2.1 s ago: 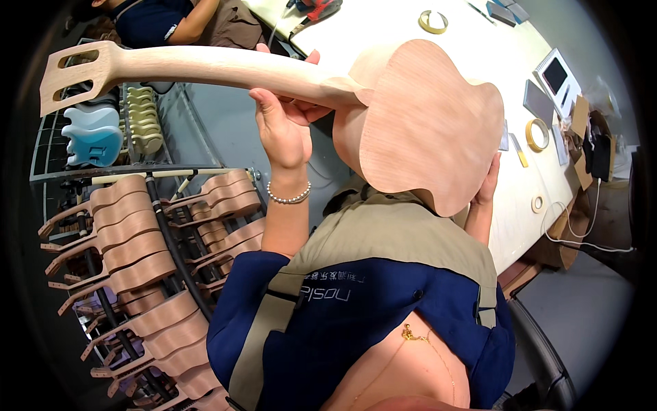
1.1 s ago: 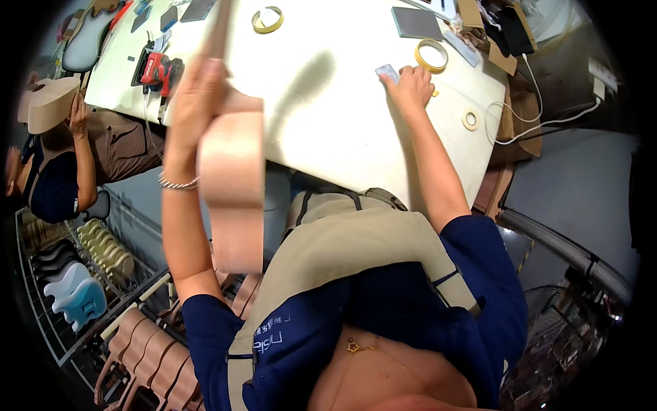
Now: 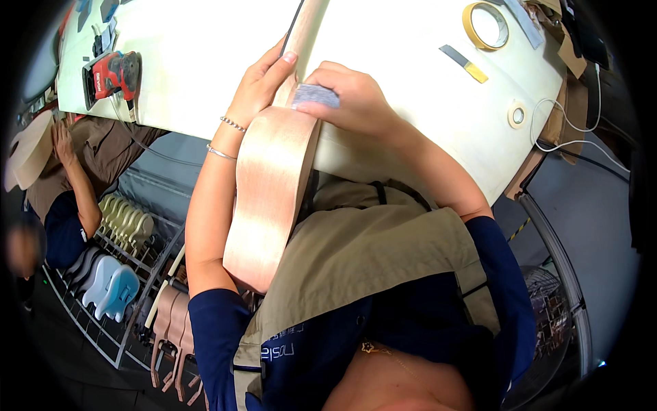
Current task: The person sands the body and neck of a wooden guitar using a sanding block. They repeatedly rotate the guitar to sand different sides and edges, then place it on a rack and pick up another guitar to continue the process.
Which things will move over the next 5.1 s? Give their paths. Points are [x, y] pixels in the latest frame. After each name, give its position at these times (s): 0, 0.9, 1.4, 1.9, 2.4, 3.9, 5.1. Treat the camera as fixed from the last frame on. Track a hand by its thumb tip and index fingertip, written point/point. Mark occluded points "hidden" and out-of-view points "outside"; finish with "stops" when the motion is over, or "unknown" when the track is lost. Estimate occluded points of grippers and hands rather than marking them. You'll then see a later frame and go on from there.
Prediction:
unfinished wooden guitar: [271, 180] [272, 180] [272, 179] [267, 176] [269, 176] [273, 174] [213, 213]
small gray sanding block: [316, 97] [331, 100] [319, 95] [332, 95] [331, 93] [405, 68] [445, 67]
left hand: [293, 53]/[297, 40] [296, 53]/[297, 39] [295, 52]/[299, 41] [290, 51]/[293, 42] [292, 49]/[295, 38] [296, 47]/[299, 34] [122, 330]/[86, 282]
right hand: [309, 109]/[312, 92] [313, 107]/[316, 95] [306, 106]/[312, 91] [316, 103]/[321, 90] [313, 101]/[318, 87] [388, 71]/[397, 60] [380, 132]/[352, 103]

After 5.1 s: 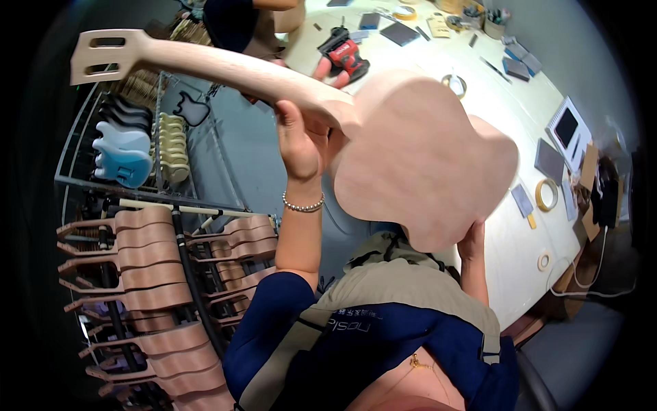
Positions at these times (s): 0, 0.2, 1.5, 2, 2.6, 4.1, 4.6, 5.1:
unfinished wooden guitar: [411, 159] [422, 169] [405, 154] [398, 166] [338, 180] [275, 240] [208, 310] [171, 325]
left hand: [286, 102]/[304, 65] [308, 121]/[325, 90] [258, 141]/[263, 108] [255, 154]/[258, 113] [249, 156]/[244, 137] [235, 240]/[229, 238] [146, 341]/[133, 340] [100, 336]/[92, 336]
right hand: [479, 216]/[470, 195] [465, 227]/[477, 204] [463, 181]/[445, 169] [451, 179]/[426, 179] [431, 186]/[405, 194] [438, 178]/[414, 179] [434, 171]/[424, 172] [399, 160]/[391, 160]

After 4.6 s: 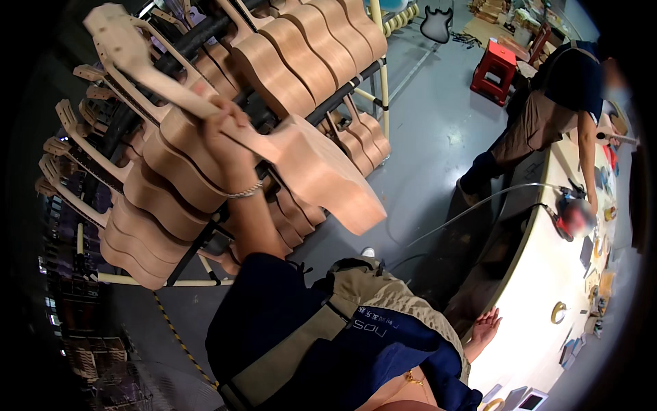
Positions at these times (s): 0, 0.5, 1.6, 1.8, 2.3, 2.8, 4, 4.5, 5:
unfinished wooden guitar: [318, 170] [257, 120] [253, 96] [253, 96] hidden hidden hidden hidden hidden
unfinished wooden guitar: [193, 142] [193, 142] [225, 125] [261, 149] [471, 258] [505, 292] [519, 292] [481, 301] [519, 309]
left hand: [227, 107]/[207, 81] [170, 26]/[160, 14] [198, 63]/[172, 57] [226, 78]/[169, 65] [481, 211]/[469, 170] [538, 236]/[543, 210] [554, 206]/[557, 212] [576, 258]/[571, 235] [579, 293]/[595, 242]
right hand: [502, 319]/[498, 309] [508, 289]/[505, 281] [483, 276]/[479, 269] [481, 282]/[477, 274] [498, 319]/[491, 300] [513, 371]/[521, 347] [532, 377]/[526, 361] [508, 377]/[497, 365] [487, 356]/[500, 356]

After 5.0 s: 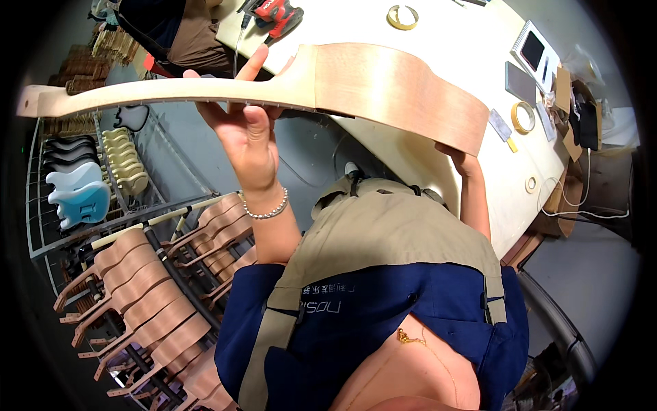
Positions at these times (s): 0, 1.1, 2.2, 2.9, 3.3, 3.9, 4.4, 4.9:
unfinished wooden guitar: [382, 90] [417, 105] [454, 104] [489, 97] [492, 90] [529, 140] [540, 154] [533, 140]
small gray sanding block: [500, 124] [500, 124] [500, 124] [494, 121] [494, 115] [473, 123] [478, 109] [499, 143]
left hand: [253, 103]/[191, 70] [354, 97]/[223, 44] [491, 93]/outside [430, 38]/outside outside [385, 294]/[476, 140] [439, 281]/[516, 180] [414, 275]/[484, 132]

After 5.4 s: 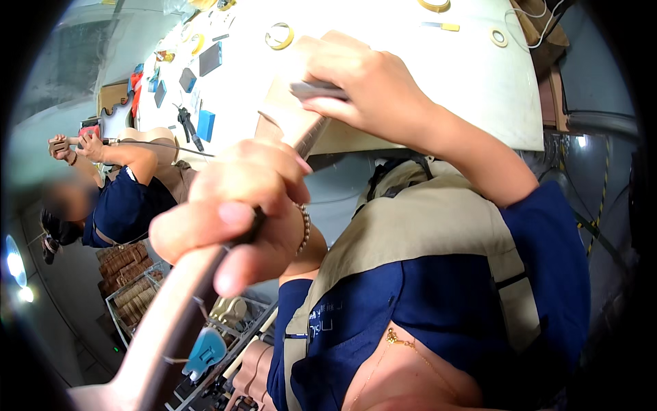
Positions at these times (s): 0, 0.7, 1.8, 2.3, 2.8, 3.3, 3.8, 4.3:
unfinished wooden guitar: [289, 108] [268, 117] [257, 118] [244, 125] [301, 119] [303, 137] [304, 145] [306, 146]
small gray sanding block: [319, 91] [304, 103] [314, 99] [427, 55] [391, 12] stops
left hand: [234, 317]/[216, 204] [213, 305]/[202, 198] [204, 305]/[198, 200] [207, 294]/[200, 217] [211, 231]/[205, 214] [267, 198]/[242, 220] [272, 210]/[250, 223] [272, 215]/[267, 216]
right hand: [324, 101]/[326, 83] [325, 102]/[323, 83] [314, 106]/[314, 86] [420, 53]/[430, 36] [380, 42]/[375, 30] [362, 64]/[358, 43] [350, 85]/[345, 55] [354, 70]/[343, 63]

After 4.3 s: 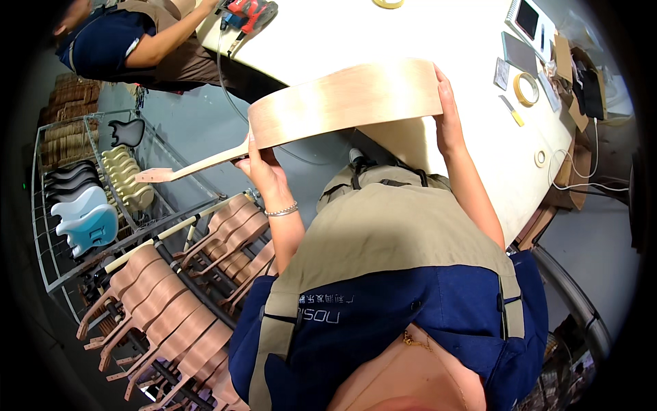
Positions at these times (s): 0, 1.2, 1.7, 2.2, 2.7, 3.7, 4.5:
unfinished wooden guitar: [339, 101] [319, 133] [337, 102] [347, 126] [354, 113] [403, 103] [468, 77]
left hand: [251, 137]/[244, 134] [297, 138]/[303, 128] [255, 145]/[264, 134] [215, 141]/[213, 130] [220, 113]/[209, 107] [341, 66]/[298, 10] [457, 10]/outside
right hand: [443, 84]/[430, 67] [376, 175]/[366, 105] [434, 108]/[417, 57] [406, 133]/[424, 67] [419, 127]/[440, 62] [428, 125]/[461, 75] [450, 121]/[477, 75]

